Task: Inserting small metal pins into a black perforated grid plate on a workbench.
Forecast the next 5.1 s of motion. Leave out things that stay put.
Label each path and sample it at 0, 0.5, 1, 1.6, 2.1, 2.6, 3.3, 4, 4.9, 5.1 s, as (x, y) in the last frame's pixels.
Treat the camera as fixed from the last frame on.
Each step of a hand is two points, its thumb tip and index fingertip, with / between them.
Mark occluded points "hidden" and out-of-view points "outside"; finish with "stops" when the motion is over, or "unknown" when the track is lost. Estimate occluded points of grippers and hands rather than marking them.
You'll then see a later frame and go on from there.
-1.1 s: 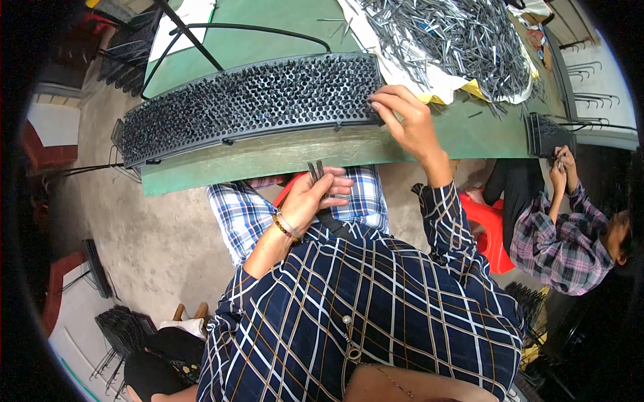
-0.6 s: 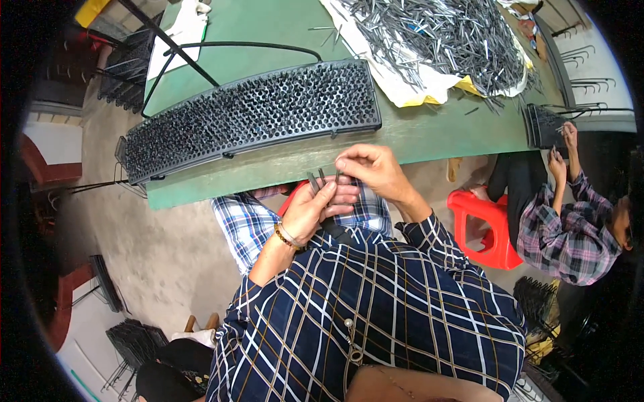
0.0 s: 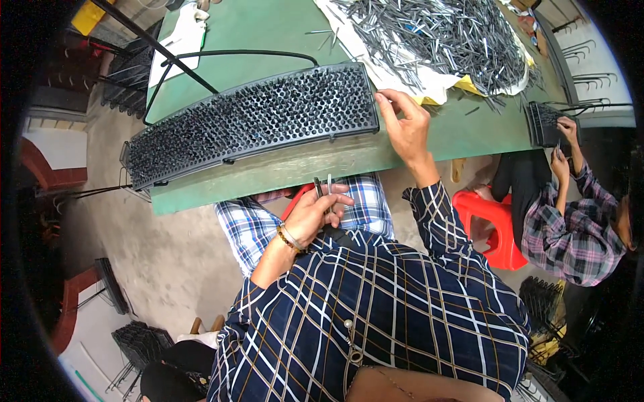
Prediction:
small bunch of metal pins: (322, 187) (322, 187) (321, 185) (325, 194) (319, 184) (319, 185) (315, 184) (308, 184) (318, 184) (319, 185)
small metal pin: (329, 184) (330, 184) (328, 179) (335, 175) (341, 171) (337, 174) (334, 172) (334, 177) (372, 106) hidden
left hand: (335, 194)/(346, 189) (336, 191)/(348, 188) (335, 190)/(346, 186) (345, 192)/(360, 196) (335, 184)/(350, 184) (336, 184)/(345, 181) (333, 183)/(345, 183) (328, 181)/(338, 179) (334, 190)/(339, 184) (335, 191)/(340, 184)
right hand: (381, 98)/(382, 92) (375, 103)/(375, 98) (374, 108)/(378, 102) (333, 183)/(331, 181) (351, 156)/(348, 153) (345, 167)/(342, 166) (369, 112)/(370, 103) (339, 168)/(336, 165) (380, 109)/(380, 100) (375, 117)/(374, 109)

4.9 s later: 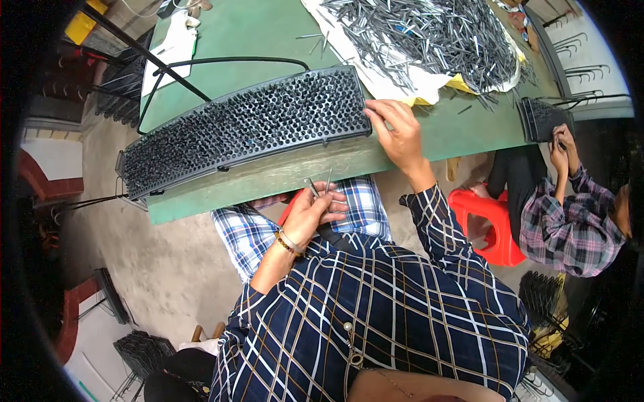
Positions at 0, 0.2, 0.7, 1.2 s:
small metal pin: (329, 180) (330, 180) (338, 184) (368, 105)
right hand: (372, 111)/(372, 103) (368, 120)/(366, 112) (337, 174)/(334, 167) (372, 109)/(373, 101)

